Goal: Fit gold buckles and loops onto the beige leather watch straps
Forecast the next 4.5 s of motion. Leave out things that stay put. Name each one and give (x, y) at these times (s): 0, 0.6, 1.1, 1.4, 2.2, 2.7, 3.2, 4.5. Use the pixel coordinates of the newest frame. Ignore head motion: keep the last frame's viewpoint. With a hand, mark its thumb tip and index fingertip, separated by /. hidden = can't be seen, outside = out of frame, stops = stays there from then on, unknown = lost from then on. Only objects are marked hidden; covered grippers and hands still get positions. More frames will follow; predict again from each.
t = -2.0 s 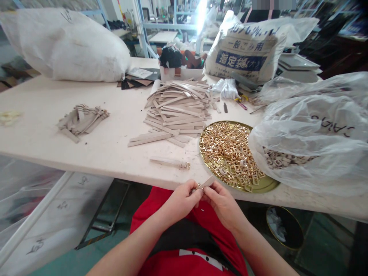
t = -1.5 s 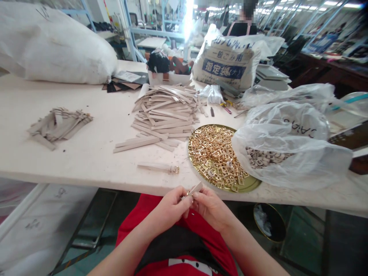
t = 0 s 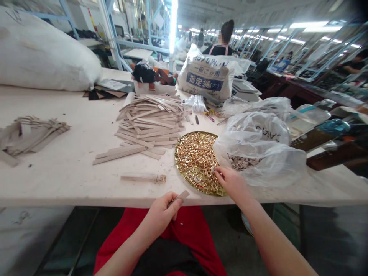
beige leather watch strap: (179, 199) (185, 191) (178, 195) (177, 197) (174, 210) (172, 215) stops
gold buckle: hidden hidden hidden (173, 197) (186, 199) (188, 207) (190, 212) (191, 209)
small gold loop: (214, 169) (199, 179) (182, 192) (176, 196) hidden hidden hidden hidden
left hand: (181, 199)/(178, 209) (184, 194)/(183, 203) (179, 199)/(179, 202) (174, 203)/(175, 194) (178, 216)/(175, 213) (177, 219)/(177, 214) (178, 218)/(181, 216) (178, 216)/(175, 215)
right hand: (219, 172)/(215, 170) (204, 174)/(198, 175) (184, 192)/(181, 195) (185, 195)/(180, 202) (183, 203)/(184, 208) (180, 209)/(180, 211) (184, 215)/(181, 218) (181, 212)/(183, 211)

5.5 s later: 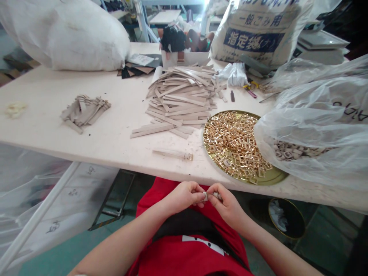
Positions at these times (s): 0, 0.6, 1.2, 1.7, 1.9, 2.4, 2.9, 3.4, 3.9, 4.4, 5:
beige leather watch strap: (202, 196) (202, 194) (202, 199) (198, 204) (199, 201) (200, 206) (203, 206) (202, 199) (204, 199) (202, 194) (175, 147)
gold buckle: (218, 196) (215, 193) (216, 195) (212, 197) (215, 195) (216, 199) (216, 199) (213, 196) (213, 199) (199, 172) (186, 148)
left hand: (208, 196)/(205, 198) (210, 197)/(203, 196) (206, 199)/(206, 200) (205, 198)/(206, 200) (206, 198)/(206, 199) (209, 200)/(204, 203) (209, 202)/(204, 211) (206, 202)/(205, 212) (208, 203)/(206, 211) (205, 196)/(202, 206) (169, 138)/(168, 138)
right hand: (209, 196)/(208, 197) (209, 191)/(208, 193) (209, 196)/(204, 188) (207, 198)/(200, 189) (208, 195)/(205, 193) (209, 200)/(208, 202) (209, 199)/(203, 196) (208, 195)/(204, 192) (207, 198)/(202, 195) (208, 192)/(208, 196) (196, 159)/(196, 150)

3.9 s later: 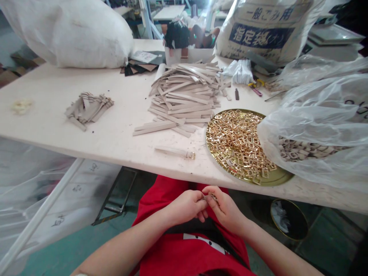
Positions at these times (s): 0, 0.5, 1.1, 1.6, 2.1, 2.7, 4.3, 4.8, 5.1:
beige leather watch strap: (205, 198) (204, 193) (176, 145) (170, 143) stops
beige leather watch strap: (154, 130) (154, 130) (154, 130) (147, 130) (195, 183) (211, 186) (106, 165) (182, 195) (179, 192)
gold buckle: (214, 198) (201, 171) (188, 146) (189, 143) stops
left hand: (209, 202)/(207, 210) (206, 195)/(203, 205) (170, 136)/(169, 136) (158, 130)/(158, 130) (210, 172)/(207, 170) (221, 183)/(217, 183) (105, 156)/(108, 154) (180, 200)/(185, 198) (177, 195)/(182, 194)
right hand: (208, 197)/(203, 194) (209, 191)/(209, 195) (197, 158)/(198, 148) (225, 165)/(219, 161) (296, 150)/(290, 148) (293, 148)/(284, 145) unknown

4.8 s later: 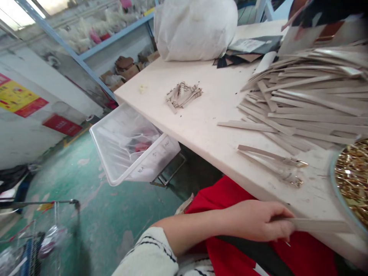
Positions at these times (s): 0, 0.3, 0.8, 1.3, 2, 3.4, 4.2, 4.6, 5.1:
beige leather watch strap: (293, 225) (283, 215) (325, 223) (350, 237) (350, 216) (314, 235) (319, 216) (343, 213) (341, 226)
beige leather keeper loop: hidden hidden hidden hidden outside (334, 229) (327, 211) hidden hidden
left hand: (288, 229)/(296, 231) (280, 219)/(285, 220) (346, 233)/(316, 228) outside/(340, 240) (359, 215)/(351, 223) (341, 232)/(326, 211) (332, 209)/(326, 214) (359, 203)/(347, 213) (348, 228)/(330, 233)

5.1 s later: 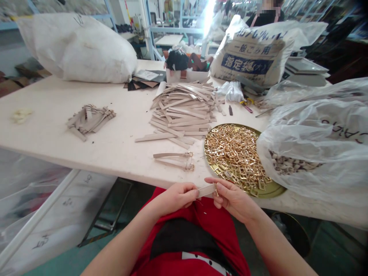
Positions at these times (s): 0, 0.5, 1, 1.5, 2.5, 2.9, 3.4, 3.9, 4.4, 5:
beige leather watch strap: (194, 195) (198, 192) (201, 193) (200, 192) (206, 194) (206, 192) (210, 192) (209, 184) (207, 179) (204, 185)
gold buckle: (216, 189) (215, 186) (201, 192) (202, 192) (204, 194) (201, 192) (203, 190) hidden hidden hidden
small gold loop: hidden hidden hidden hidden hidden hidden hidden (226, 172) (216, 173) (210, 182)
left hand: (200, 193)/(198, 202) (203, 190)/(199, 199) (205, 193)/(203, 195) (205, 191)/(201, 197) (205, 199)/(203, 203) (205, 197)/(202, 201) (213, 194)/(210, 190) (212, 185)/(211, 191) (209, 180)/(210, 185) (205, 189)/(209, 185)
right hand: (216, 185)/(206, 180) (219, 182)/(212, 180) (208, 190)/(204, 185) (206, 192)/(203, 188) (208, 195)/(209, 198) (209, 194)/(212, 197) (218, 194)/(213, 196) (226, 173)/(228, 174) (217, 175)/(221, 179) (211, 183)/(211, 183)

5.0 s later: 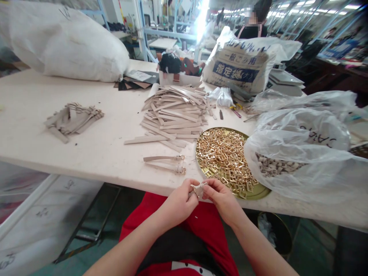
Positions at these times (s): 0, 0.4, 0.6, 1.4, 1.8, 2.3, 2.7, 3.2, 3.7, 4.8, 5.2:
beige leather watch strap: (195, 190) (196, 193) (195, 197) (192, 208) (197, 215) (195, 213) (193, 221) (197, 220) (183, 198) (169, 162) (166, 153)
beige leather watch strap: hidden hidden hidden hidden hidden hidden hidden hidden hidden (173, 150) (194, 211)
gold buckle: hidden (198, 193) (202, 193) (210, 203) (212, 214) (212, 208) (212, 212) (211, 218) (198, 195) (183, 151) (183, 151)
small gold loop: (202, 186) (200, 194) hidden hidden hidden hidden hidden hidden hidden hidden hidden
beige leather keeper loop: hidden hidden hidden (196, 207) (199, 215) (199, 211) (200, 215) (201, 218) (191, 197) hidden hidden
left hand: (197, 194)/(201, 190) (197, 196)/(194, 189) (199, 198)/(193, 196) (199, 209)/(200, 207) (202, 218)/(203, 213) (201, 213)/(197, 223) (203, 213)/(198, 224) (204, 218)/(198, 224) (192, 201)/(190, 206) (173, 153)/(168, 154) (212, 192)/(204, 193)
right hand: (203, 188)/(203, 187) (207, 190)/(201, 193) (203, 197)/(198, 198) (201, 205)/(200, 205) (203, 212)/(201, 215) (202, 204)/(199, 203) (203, 211)/(202, 214) (202, 217)/(196, 215) (194, 197)/(189, 191) (247, 168)/(244, 166) (268, 162)/(266, 160)

